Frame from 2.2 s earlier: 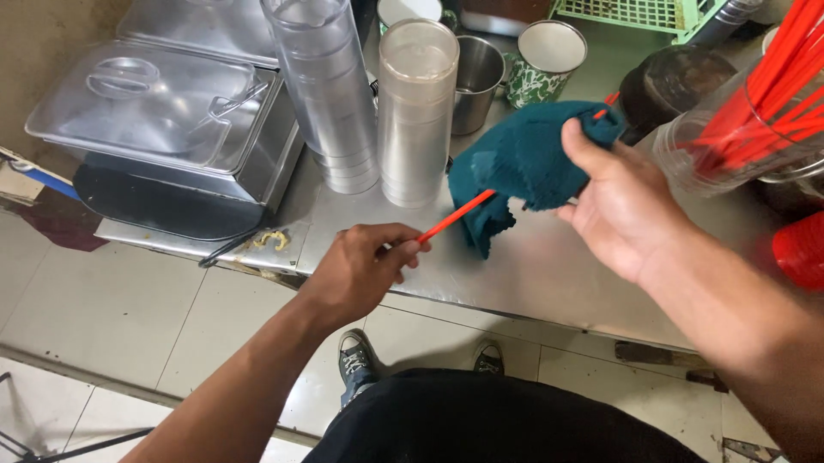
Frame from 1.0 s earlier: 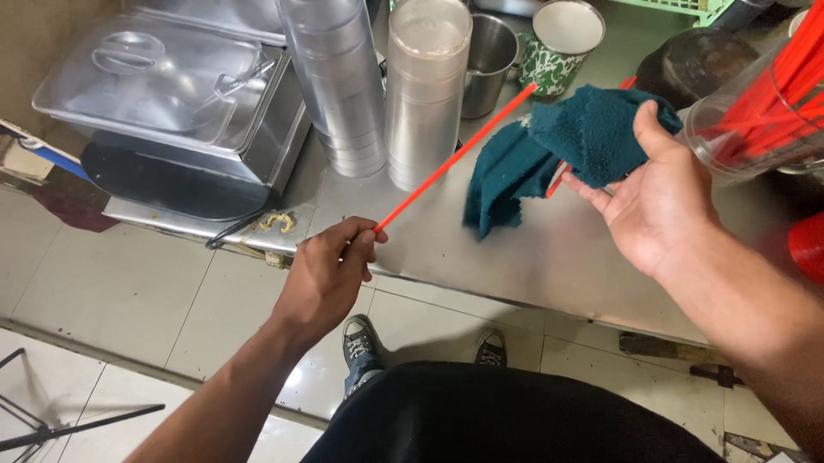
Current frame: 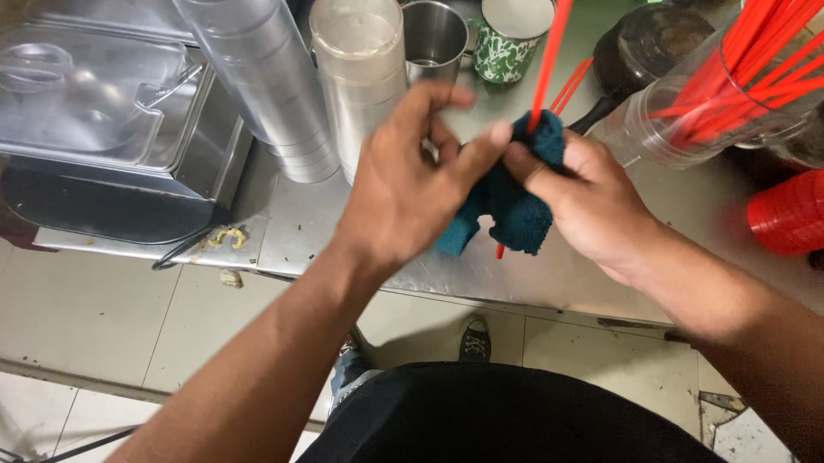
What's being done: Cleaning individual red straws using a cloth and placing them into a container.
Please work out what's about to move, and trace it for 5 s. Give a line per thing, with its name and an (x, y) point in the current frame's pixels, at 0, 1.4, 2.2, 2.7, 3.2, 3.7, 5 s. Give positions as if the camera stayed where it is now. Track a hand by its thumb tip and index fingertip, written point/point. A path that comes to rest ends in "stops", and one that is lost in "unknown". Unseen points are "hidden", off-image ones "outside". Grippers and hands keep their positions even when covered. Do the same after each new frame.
teal cloth: (512, 190) (515, 240) (529, 246) (528, 242) (547, 244) (552, 242) (514, 171)
red straw: (537, 109) (422, 49) hidden hidden hidden hidden hidden
red straw: (568, 86) (568, 86) (568, 86) (568, 86) (568, 86) (550, 128) (506, 192)
red straw: (574, 86) (574, 86) (574, 86) (574, 86) (574, 86) (559, 128) (550, 94)
left hand: (502, 136)/(467, 106) outside/(414, 46) unknown
right hand: (513, 149)/(499, 158) (545, 236)/(550, 241) (568, 242)/(563, 235) (570, 239)/(565, 222) (587, 236)/(583, 230) (591, 242)/(599, 247) (581, 136)/(546, 143)

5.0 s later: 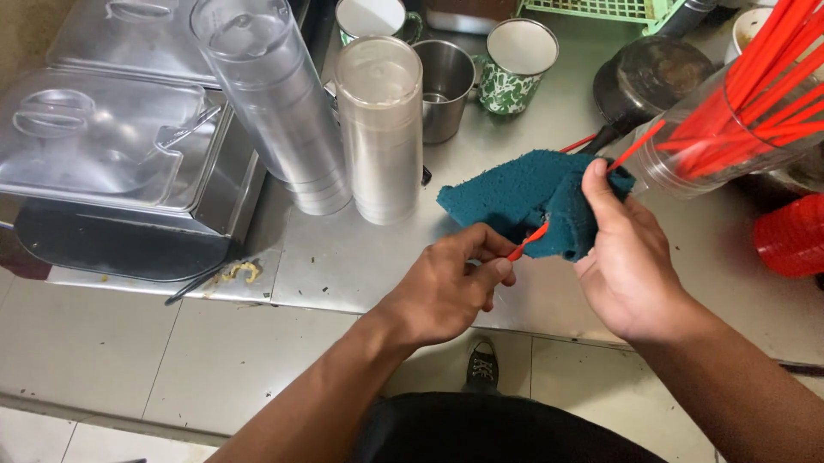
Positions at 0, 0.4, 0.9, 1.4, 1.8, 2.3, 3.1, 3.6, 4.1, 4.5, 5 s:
teal cloth: (534, 199) (538, 185) (523, 180) (517, 187) (527, 194) (527, 221) (530, 211) (531, 226) (534, 228) (538, 228) (544, 226)
red straw: (543, 231) (529, 218) (485, 205) (513, 155) (594, 144) (536, 109) (507, 98) (501, 95) (511, 105) (517, 109) (533, 110)
left hand: (504, 261)/(508, 262) (450, 266)/(460, 272) (415, 266)/(426, 269) (448, 236)/(454, 233) (517, 236)/(516, 236) (549, 121)/(538, 113) (507, 70)/(511, 90) (491, 52)/(497, 78) (499, 61)/(478, 104) (495, 52)/(494, 77) (529, 80)/(514, 112)
right hand: (602, 167)/(565, 172) (617, 143)/(575, 146) (605, 136)/(560, 142) (584, 150)/(533, 159) (571, 164)/(543, 171) (526, 205)/(533, 204) (550, 217)/(535, 172) (548, 230)/(548, 204) (555, 234)/(558, 204) (559, 231)/(562, 200) (560, 230)/(562, 198)

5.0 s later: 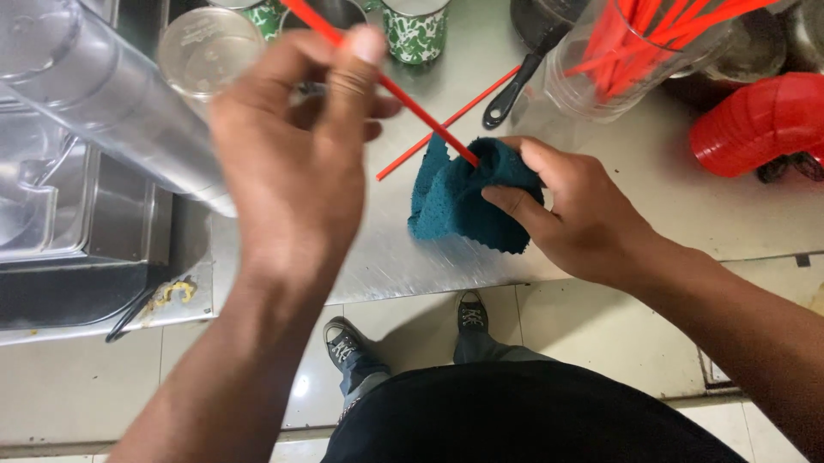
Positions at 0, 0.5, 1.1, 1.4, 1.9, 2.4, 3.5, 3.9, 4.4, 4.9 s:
teal cloth: (470, 195) (455, 189) (461, 190) (461, 200) (496, 198) (488, 142) (431, 171) (462, 148) (449, 148) (424, 175)
red straw: (384, 81) (401, 68) (410, 75) (422, 95) (441, 99) (455, 102) (477, 109) (457, 194) (437, 207) (480, 116)
left hand: (367, 44)/(374, 84) (414, 57)/(397, 77) (440, 86)/(434, 84) (434, 49)/(420, 57) (399, 43)/(388, 63) (441, 152)/(434, 128) (439, 245)/(438, 237) (414, 257)/(424, 286) (388, 295)/(394, 302) (426, 263)/(428, 262)
right hand: (486, 198)/(485, 158) (462, 189)/(458, 151) (465, 190)/(462, 153) (473, 195)/(471, 160) (493, 183)/(486, 164) (552, 97)/(489, 98) (489, 108)/(459, 124) (523, 82)/(508, 82) (510, 78)/(493, 83) (502, 107)/(443, 127)

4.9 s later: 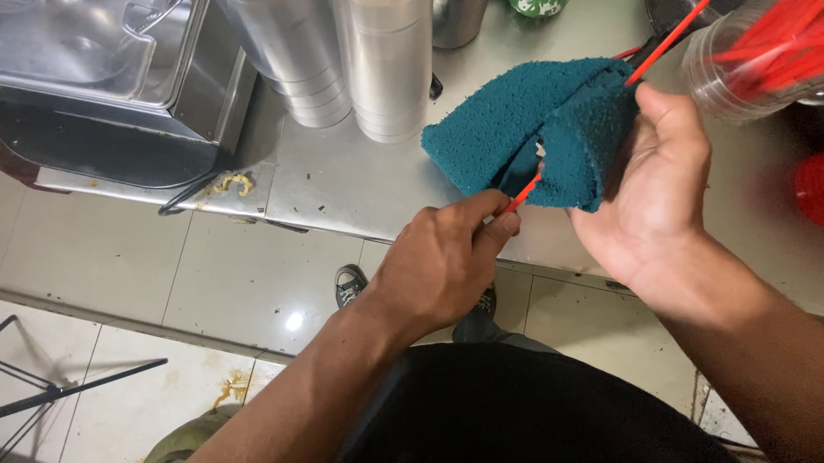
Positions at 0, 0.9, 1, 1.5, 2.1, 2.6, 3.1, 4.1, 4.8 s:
teal cloth: (534, 132) (559, 118) (562, 122) (561, 134) (553, 135) (538, 145) (536, 154) (574, 145) (516, 169)
red straw: (631, 80) (546, 181) (549, 184) (552, 180) (533, 163) (651, 86) (638, 96) (523, 181) (603, 114)
left hand: (512, 220)/(507, 222) (469, 215)/(467, 266) (474, 216)/(474, 267) (516, 209)/(485, 239) (495, 170)/(482, 213) (495, 203)/(478, 224) (490, 215)/(477, 220) (463, 208)/(451, 220) (469, 218)/(468, 223)
right hand: (653, 79)/(576, 86) (683, 68)/(651, 67) (685, 71)/(649, 70) (674, 85)/(628, 81) (656, 82)/(613, 84) (634, 94)/(587, 98) (619, 110)/(568, 112) (674, 116)/(625, 113) (583, 136)/(539, 143)

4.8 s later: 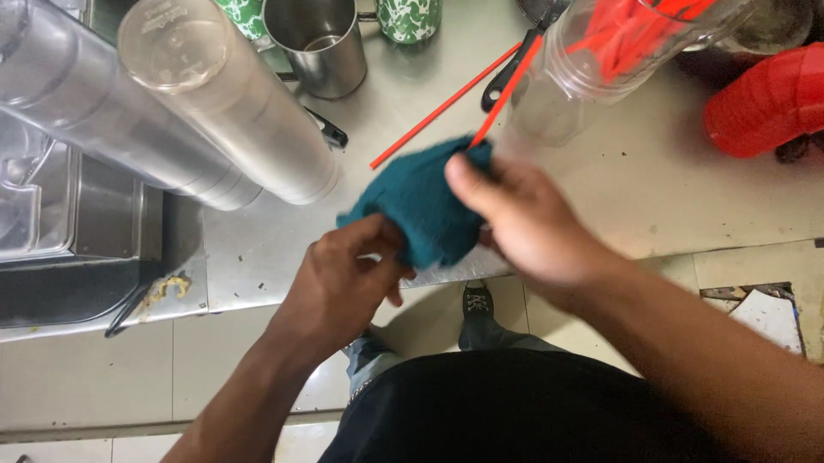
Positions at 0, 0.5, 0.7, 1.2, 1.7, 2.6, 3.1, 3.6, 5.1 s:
teal cloth: (422, 203) (454, 162) (426, 199) (414, 224) (409, 241) (427, 226) (440, 178) (433, 170) (429, 215)
red straw: (487, 126) (459, 228) (500, 127) (481, 149) (464, 160) (498, 151) (441, 252) (448, 239) (495, 128)
left hand: (397, 262)/(401, 264) (428, 291)/(419, 291) (440, 287)/(416, 273) (422, 276)/(418, 271) (446, 315)/(413, 297) (420, 318)/(424, 311) (399, 340)/(396, 337) (421, 320)/(424, 328) (435, 278)/(447, 281)
right hand: (469, 158)/(438, 171) (526, 112)/(490, 117) (484, 152)/(457, 155) (458, 184)/(431, 188) (451, 202)/(424, 206) (484, 172)/(448, 181) (510, 119)/(459, 133) (505, 118)/(452, 127) (477, 162)/(451, 174)

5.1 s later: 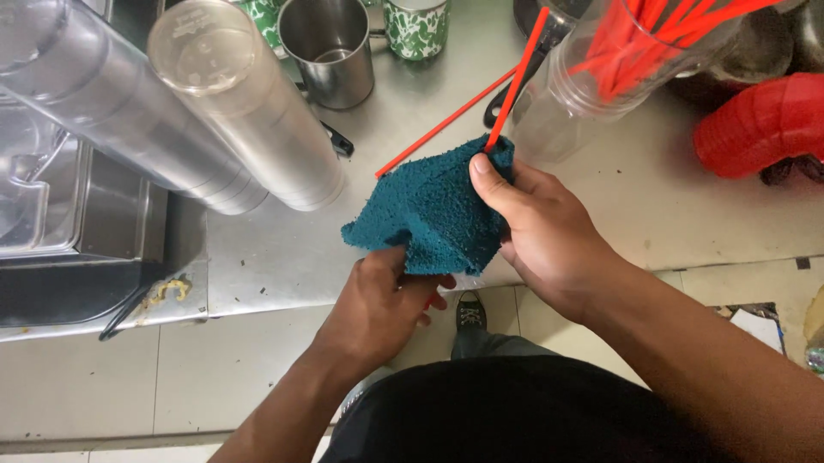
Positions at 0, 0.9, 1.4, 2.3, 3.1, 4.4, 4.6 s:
teal cloth: (431, 212) (436, 229) (463, 234) (432, 181) (449, 164) (442, 177) (436, 180)
red straw: (498, 129) (393, 122) (397, 107) (460, 89) (429, 212) (426, 227) (417, 233)
left hand: (435, 276)/(446, 280) (398, 85)/(405, 98) (442, 134)/(444, 141) (418, 245)/(420, 224) (371, 288)/(369, 277) (395, 261)/(399, 242) (373, 287)/(382, 280)
right hand: (481, 161)/(454, 172) (442, 211)/(450, 189) (449, 210)/(456, 187) (503, 124)/(444, 145) (522, 103)/(476, 117) (507, 125)/(466, 137) (500, 122)/(471, 130)

